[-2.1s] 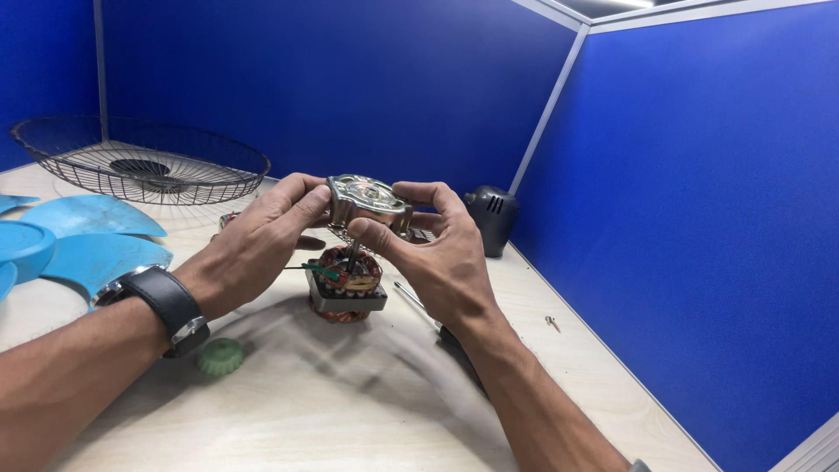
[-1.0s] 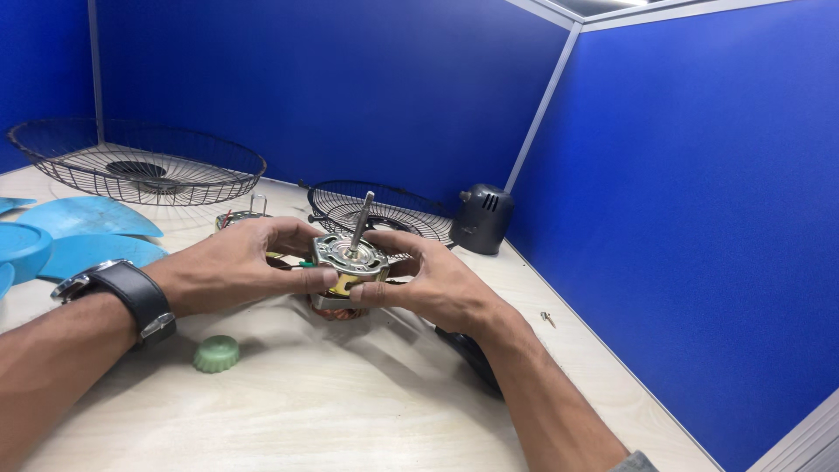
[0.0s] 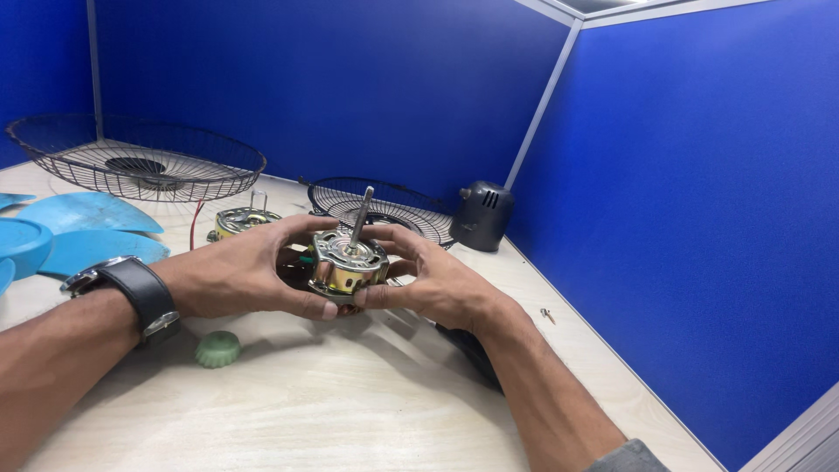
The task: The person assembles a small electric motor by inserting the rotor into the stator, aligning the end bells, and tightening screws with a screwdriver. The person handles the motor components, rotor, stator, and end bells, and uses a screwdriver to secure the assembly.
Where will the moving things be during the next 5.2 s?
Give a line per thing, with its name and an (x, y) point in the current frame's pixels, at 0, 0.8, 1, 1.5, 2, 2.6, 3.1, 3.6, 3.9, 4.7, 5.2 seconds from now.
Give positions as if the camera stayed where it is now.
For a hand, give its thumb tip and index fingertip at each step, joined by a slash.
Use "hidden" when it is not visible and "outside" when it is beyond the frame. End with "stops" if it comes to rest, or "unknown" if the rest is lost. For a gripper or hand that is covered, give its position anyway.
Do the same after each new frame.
silver-gold front end bell: (349, 265) (350, 260) (348, 256) (347, 262) (347, 252) (342, 233) (354, 227) (358, 235) (361, 230) (370, 264) (372, 256)
copper-wound stator with rotor: (343, 298) (341, 293) (340, 290) (342, 291) (342, 274) (336, 259) (341, 256) (344, 261) (348, 261) (346, 284) (347, 274)
left hand: (330, 313)/(331, 225) (347, 292)/(330, 232) (352, 290)/(331, 220) (347, 329)/(337, 209) (330, 301)/(334, 213) (340, 298)/(330, 233) (346, 274)/(327, 253) (324, 283)/(336, 230) (327, 295)/(343, 207) (325, 296)/(376, 224) (324, 285)/(362, 216)
right hand: (360, 307)/(366, 237) (359, 293)/(366, 236) (355, 295)/(366, 232) (362, 329)/(365, 232) (350, 304)/(357, 231) (346, 296)/(355, 234) (352, 280)/(349, 227) (354, 295)/(352, 242) (406, 207)/(384, 226) (359, 304)/(364, 240) (350, 292)/(361, 262)

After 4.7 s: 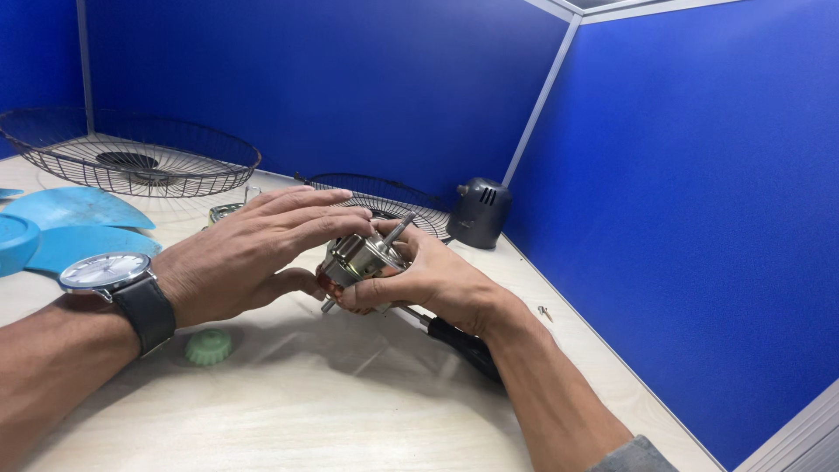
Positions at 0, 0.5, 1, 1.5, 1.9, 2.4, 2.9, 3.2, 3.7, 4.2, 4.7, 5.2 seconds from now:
silver-gold front end bell: (367, 258) (369, 250) (367, 251) (396, 209) (402, 186) (403, 196) (368, 209) (370, 186) (372, 231) (354, 259) (351, 273) (341, 284)
copper-wound stator with rotor: (342, 278) (344, 269) (343, 270) (370, 237) (375, 219) (366, 214) (338, 215) (330, 193) (339, 207) (332, 228) (331, 239) (336, 250)
left hand: (321, 291)/(374, 218) (320, 280)/(359, 210) (322, 297)/(354, 209) (340, 241)/(321, 151) (340, 227)/(336, 194) (343, 213)/(317, 183) (378, 240)/(354, 200) (369, 244)/(327, 146) (349, 267)/(341, 141) (342, 288)/(348, 167) (325, 302)/(354, 185) (321, 299)/(369, 184)
right hand: (356, 299)/(361, 234) (347, 287)/(358, 257) (340, 302)/(356, 227) (361, 225)/(354, 249) (392, 187)/(353, 205) (371, 198)/(341, 209) (388, 191)/(319, 217) (370, 177)/(316, 200) (435, 159)/(412, 182) (404, 220)/(399, 241) (396, 222)/(366, 184) (332, 237)/(339, 224)

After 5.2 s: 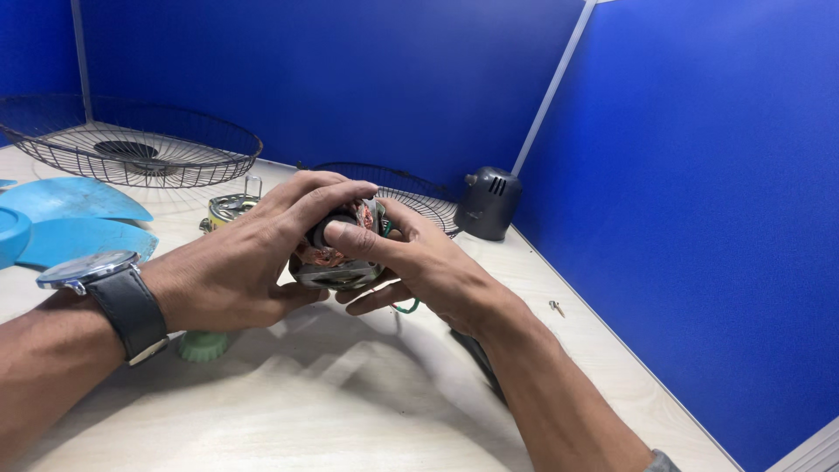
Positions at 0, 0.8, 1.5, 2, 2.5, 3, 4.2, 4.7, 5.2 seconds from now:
silver-gold front end bell: (343, 279) hidden hidden hidden hidden (405, 230) (412, 219) (406, 220) (401, 208)
copper-wound stator with rotor: (338, 244) (353, 232) (350, 232) (359, 232) (359, 233) (365, 232) (381, 215) (377, 213) (376, 211)
gold rear end bell with bracket: (231, 211) (231, 211) (254, 204) (284, 192) (290, 196) (293, 228) (334, 237) (337, 236) (339, 233)
left hand: (324, 295)/(373, 177) (263, 229)/(218, 138) (276, 225)/(231, 179) (288, 180)/(284, 175) (286, 198)/(278, 187) (297, 223)/(287, 209) (320, 188)/(348, 219) (329, 184)/(354, 213) (330, 181)/(356, 214)
right hand: (334, 231)/(341, 217) (348, 225)/(356, 210) (345, 225)/(348, 212) (347, 231)/(381, 200) (345, 234)/(378, 199) (339, 250)/(380, 193) (361, 225)/(392, 181) (368, 220)/(387, 180) (365, 217)/(386, 180)

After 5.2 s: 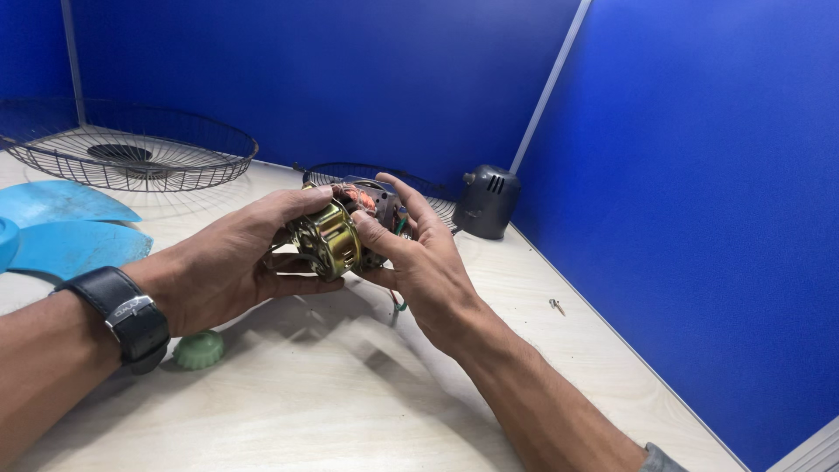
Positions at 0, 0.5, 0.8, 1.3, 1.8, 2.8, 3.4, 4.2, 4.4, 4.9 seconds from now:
silver-gold front end bell: (397, 210) (372, 187) (364, 177) (365, 168) (363, 170) (356, 184) (342, 193) (370, 214) stops
copper-wound stator with rotor: (371, 212) (362, 209) (350, 199) (341, 194) (342, 195) (327, 203) (317, 211) (345, 221) stops
gold rear end bell with bracket: (326, 237) (325, 238) (322, 235) (316, 227) (318, 228) (300, 224) (295, 230) (315, 225) (314, 228) (309, 228)
left hand: (323, 183)/(351, 216) (320, 185)/(351, 215) (313, 188)/(340, 207) (306, 183)/(339, 176) (304, 178)/(333, 200) (288, 170)/(316, 187) (294, 187)/(314, 194) (341, 258)/(330, 218) (335, 278)/(320, 196) (321, 278)/(324, 192)
right hand: (359, 219)/(381, 181) (359, 216)/(372, 176) (351, 224)/(360, 165) (350, 227)/(352, 163) (352, 221)/(354, 166) (346, 223)/(358, 162) (335, 211)/(352, 183) (350, 214)/(338, 220) (350, 214)/(338, 220) (341, 213)/(331, 216)

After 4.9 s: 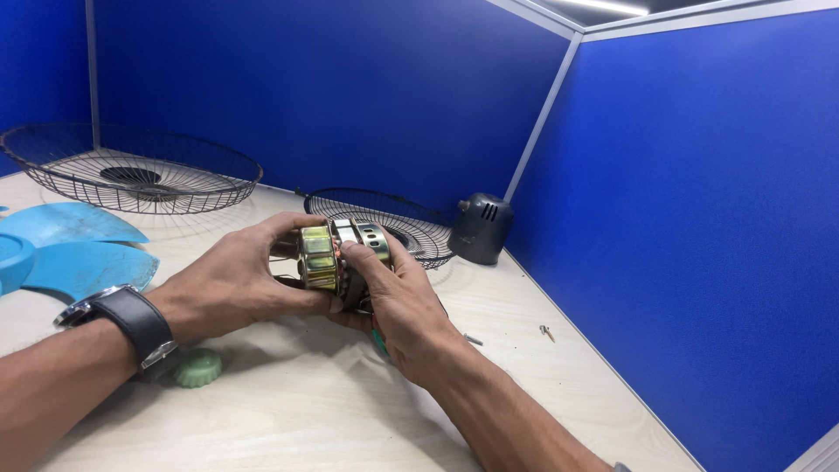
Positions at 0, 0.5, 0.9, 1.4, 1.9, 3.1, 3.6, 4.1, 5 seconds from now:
silver-gold front end bell: (374, 243) (376, 236) (381, 236) (376, 230) (371, 228) (392, 235) (380, 249) (398, 244) (411, 233)
copper-wound stator with rotor: (350, 253) (351, 245) (357, 247) (353, 247) (349, 243) (364, 253) (355, 260) (370, 253) (385, 245)
gold rear end bell with bracket: (319, 257) (321, 250) (330, 252) (328, 253) (325, 243) (337, 243) (329, 251) (343, 246) (355, 241)
left hand: (329, 305)/(334, 223) (336, 300)/(326, 225) (343, 304)/(337, 208) (344, 308)/(334, 203) (342, 289)/(330, 217) (353, 255)/(349, 209) (344, 271)/(339, 217) (354, 255)/(352, 209) (360, 302)/(361, 201)
right hand: (350, 244)/(339, 245) (355, 241)/(347, 234) (366, 239)/(356, 232) (371, 232)/(359, 215) (363, 233)/(344, 212) (384, 234)/(390, 202) (370, 256)/(377, 212) (373, 250)/(387, 207) (384, 241)/(395, 204)

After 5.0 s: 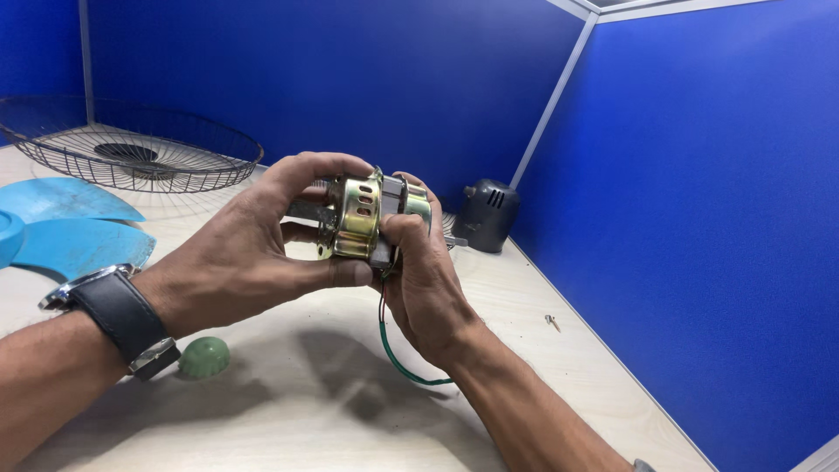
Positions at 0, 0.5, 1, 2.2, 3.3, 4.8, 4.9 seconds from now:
silver-gold front end bell: (416, 210) (410, 212) (415, 218) (400, 226) (387, 232) (392, 234) (395, 233)
copper-wound stator with rotor: (388, 223) (380, 225) (386, 230) (373, 237) (357, 244) (374, 235) (382, 236)
gold rear end bell with bracket: (357, 218) (347, 222) (348, 232) (338, 241) (328, 249) (348, 236) (353, 243)
left hand: (361, 282)/(362, 175) (350, 290)/(356, 176) (352, 292)/(356, 191) (348, 306)/(352, 200) (328, 208)/(358, 231) (335, 227)/(346, 212) (345, 240)/(349, 219)
right hand: (387, 218)/(399, 180) (381, 225)/(400, 173) (389, 218)/(380, 196) (370, 234)/(377, 193) (361, 243)/(382, 185) (326, 254)/(407, 211) (329, 252)/(406, 210)

